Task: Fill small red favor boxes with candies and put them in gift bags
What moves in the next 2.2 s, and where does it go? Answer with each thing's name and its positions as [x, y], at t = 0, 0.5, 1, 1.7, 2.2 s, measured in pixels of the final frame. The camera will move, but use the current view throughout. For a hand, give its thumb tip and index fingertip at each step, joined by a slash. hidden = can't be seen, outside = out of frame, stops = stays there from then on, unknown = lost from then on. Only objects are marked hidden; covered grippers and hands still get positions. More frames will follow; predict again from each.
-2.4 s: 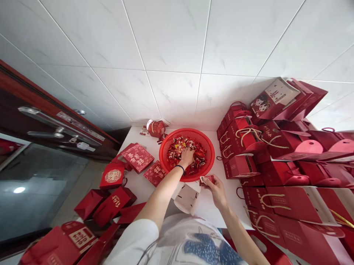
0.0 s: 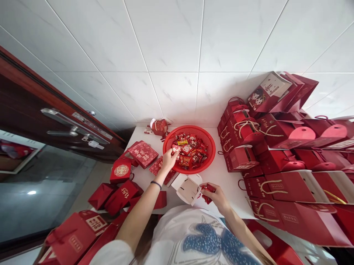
open red favor box with white interior: [188, 189] [189, 189] [198, 178] [194, 180] [194, 179]
handful of red wrapped candies: [207, 193] [208, 189] [214, 177] [199, 178] hidden
red and white wrapped candy: [176, 150] [181, 160] [189, 173] [186, 171] hidden
left hand: [177, 151]/[176, 155] [184, 160]/[183, 161] [194, 178]/[194, 176] [189, 175]/[186, 179] [188, 178]/[187, 181]
right hand: [199, 189]/[200, 188] [200, 187]/[201, 185] [208, 173]/[208, 171] [197, 175]/[195, 172] [198, 173]/[198, 170]

